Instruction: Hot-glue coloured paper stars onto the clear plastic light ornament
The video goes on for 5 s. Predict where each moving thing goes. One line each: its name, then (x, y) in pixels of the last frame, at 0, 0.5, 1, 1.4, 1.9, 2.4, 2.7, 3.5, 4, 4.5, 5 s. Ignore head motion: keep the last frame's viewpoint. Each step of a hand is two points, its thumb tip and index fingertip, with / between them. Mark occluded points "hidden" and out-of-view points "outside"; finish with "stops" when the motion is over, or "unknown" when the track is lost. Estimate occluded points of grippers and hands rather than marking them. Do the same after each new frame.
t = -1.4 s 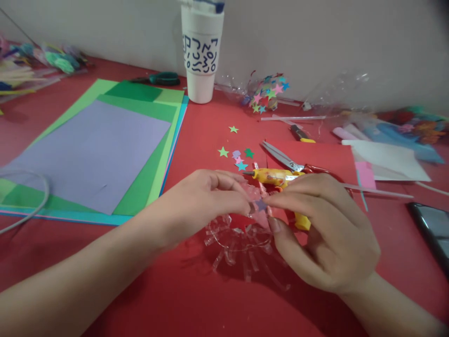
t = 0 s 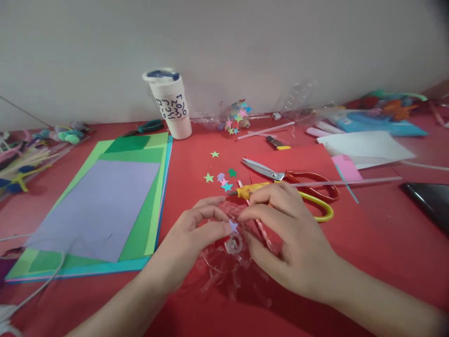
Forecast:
left hand: (233, 226)/(230, 235) (234, 227)/(230, 234) (235, 226)/(231, 233) (235, 231)/(241, 232) (228, 224)/(235, 233) (225, 228)/(233, 231) (226, 230)/(232, 230) (225, 232)/(231, 234) (227, 229)/(229, 234) (228, 231)/(233, 231) (230, 231)/(234, 235)
right hand: (252, 231)/(243, 229) (247, 225)/(239, 229) (249, 223)/(238, 227) (246, 221)/(236, 226) (244, 222)/(236, 225) (250, 225)/(245, 232) (246, 228)/(242, 232) (244, 236)/(241, 237) stops

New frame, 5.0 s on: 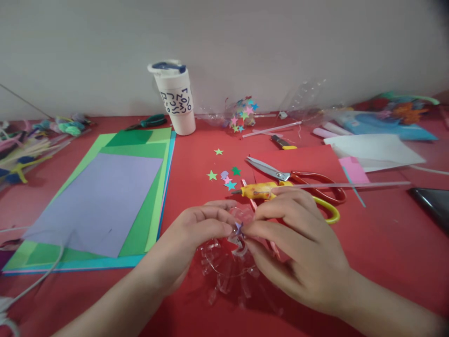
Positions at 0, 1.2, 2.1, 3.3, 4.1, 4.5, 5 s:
clear plastic light ornament: (233, 256) (234, 257) (239, 256) (240, 257) (246, 263) (242, 260) (242, 260)
purple paper star: (239, 229) (241, 232) (242, 232) (242, 233) (262, 255) (244, 237) (244, 237)
yellow hot glue gun: (267, 191) (267, 191) (267, 191) (267, 191) (280, 191) (307, 171) (309, 173)
left hand: (235, 230)/(240, 234) (234, 229)/(240, 237) (229, 216)/(238, 238) (215, 204)/(215, 225) (244, 231)/(245, 235) (224, 198)/(224, 213) (225, 177)/(231, 180)
right hand: (252, 233)/(249, 239) (259, 236)/(251, 240) (257, 227)/(249, 234) (267, 221)/(250, 223) (280, 199)/(297, 207) (297, 186)/(299, 193) (299, 190)/(304, 200)

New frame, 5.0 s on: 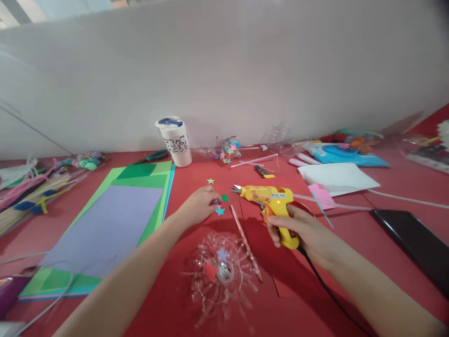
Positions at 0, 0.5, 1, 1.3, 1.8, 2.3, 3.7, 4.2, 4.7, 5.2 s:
pink paper star: hidden hidden hidden (216, 215) (216, 216) (215, 208) (241, 216) (211, 187) stops
yellow hot glue gun: (274, 202) (272, 203) (271, 204) (270, 204) (269, 205) (270, 206) (281, 190) (291, 210) stops
left hand: (216, 205)/(221, 207) (223, 207)/(222, 202) (216, 211)/(221, 211) (219, 217)/(220, 213) (216, 215)/(220, 212) (213, 210)/(212, 210) (241, 222)/(236, 223) (213, 189)/(211, 197) stops
right hand: (266, 217)/(273, 224) (264, 219)/(269, 225) (263, 219)/(267, 224) (260, 221)/(264, 225) (260, 221)/(264, 224) (258, 221)/(261, 223) (254, 214)/(253, 208) (267, 213)/(271, 235) (262, 218)/(272, 234) (263, 218)/(272, 236)

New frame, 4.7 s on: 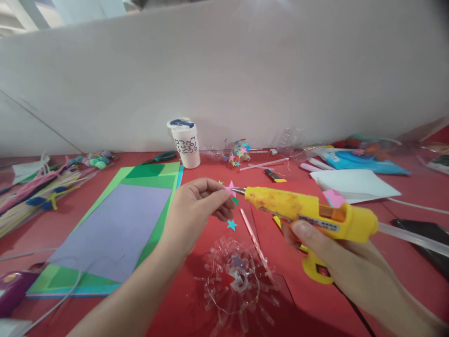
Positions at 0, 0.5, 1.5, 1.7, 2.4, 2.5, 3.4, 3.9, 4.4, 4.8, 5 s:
purple paper star: (237, 262) (237, 262) (237, 262) (237, 262) (237, 262) (237, 262) (237, 262) (240, 263) (251, 271) (253, 265) (252, 267)
pink paper star: (231, 189) (231, 189) (231, 187) (231, 187) (227, 189) (226, 194) (250, 229) (259, 242) (251, 239) (258, 241) (259, 241)
yellow hot glue gun: (312, 215) (312, 216) (313, 216) (313, 216) (280, 205) (278, 204) (263, 221) stops
left hand: (231, 192)/(231, 199) (232, 191)/(230, 198) (232, 191)/(229, 199) (231, 191)/(229, 199) (226, 191)/(223, 198) (225, 196)/(222, 202) (251, 230)/(245, 238) (210, 265)/(216, 264) (206, 285)/(219, 250) (220, 245)/(224, 248) (243, 244)/(244, 252)

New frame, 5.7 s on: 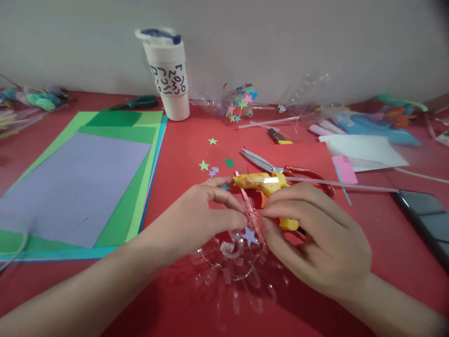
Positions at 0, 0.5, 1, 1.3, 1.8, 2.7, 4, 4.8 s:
clear plastic light ornament: (230, 255) (229, 255) (229, 255) (229, 254) (230, 254) (234, 254) (239, 249) (238, 253)
pink paper star: (255, 216) (253, 219) (252, 219) (252, 220) (249, 220) (250, 214) (258, 215) (263, 204)
left hand: (247, 218)/(246, 225) (246, 220)/(245, 226) (245, 218)/(247, 227) (246, 215)/(243, 227) (246, 215)/(245, 225) (241, 217)/(243, 212) (230, 213)/(234, 217) (257, 210)/(256, 215)
right hand: (272, 214)/(263, 223) (268, 218)/(260, 226) (264, 219)/(256, 230) (264, 223)/(256, 236) (268, 221)/(261, 230) (265, 212)/(261, 222) (274, 211)/(272, 225) (277, 199)/(281, 215)

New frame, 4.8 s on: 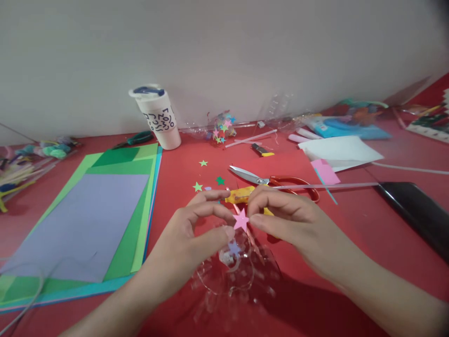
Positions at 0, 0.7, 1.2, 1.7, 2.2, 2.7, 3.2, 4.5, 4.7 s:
pink paper star: (241, 220) (238, 223) (237, 222) (229, 205) (241, 193) (241, 194) (243, 197) (247, 202) (247, 203)
left hand: (237, 226)/(237, 231) (231, 224)/(229, 238) (228, 226)/(231, 238) (220, 209)/(221, 222) (231, 197)/(230, 212) (231, 197)/(232, 213) (231, 201)/(231, 218) (236, 207)/(236, 220) (234, 210)/(237, 222)
right hand: (252, 214)/(256, 228) (250, 216)/(255, 232) (254, 215)/(254, 229) (256, 202)/(246, 208) (267, 190)/(257, 199) (268, 189)/(283, 214) (257, 192)/(251, 206) (260, 207)/(256, 213) (259, 209)/(261, 215)

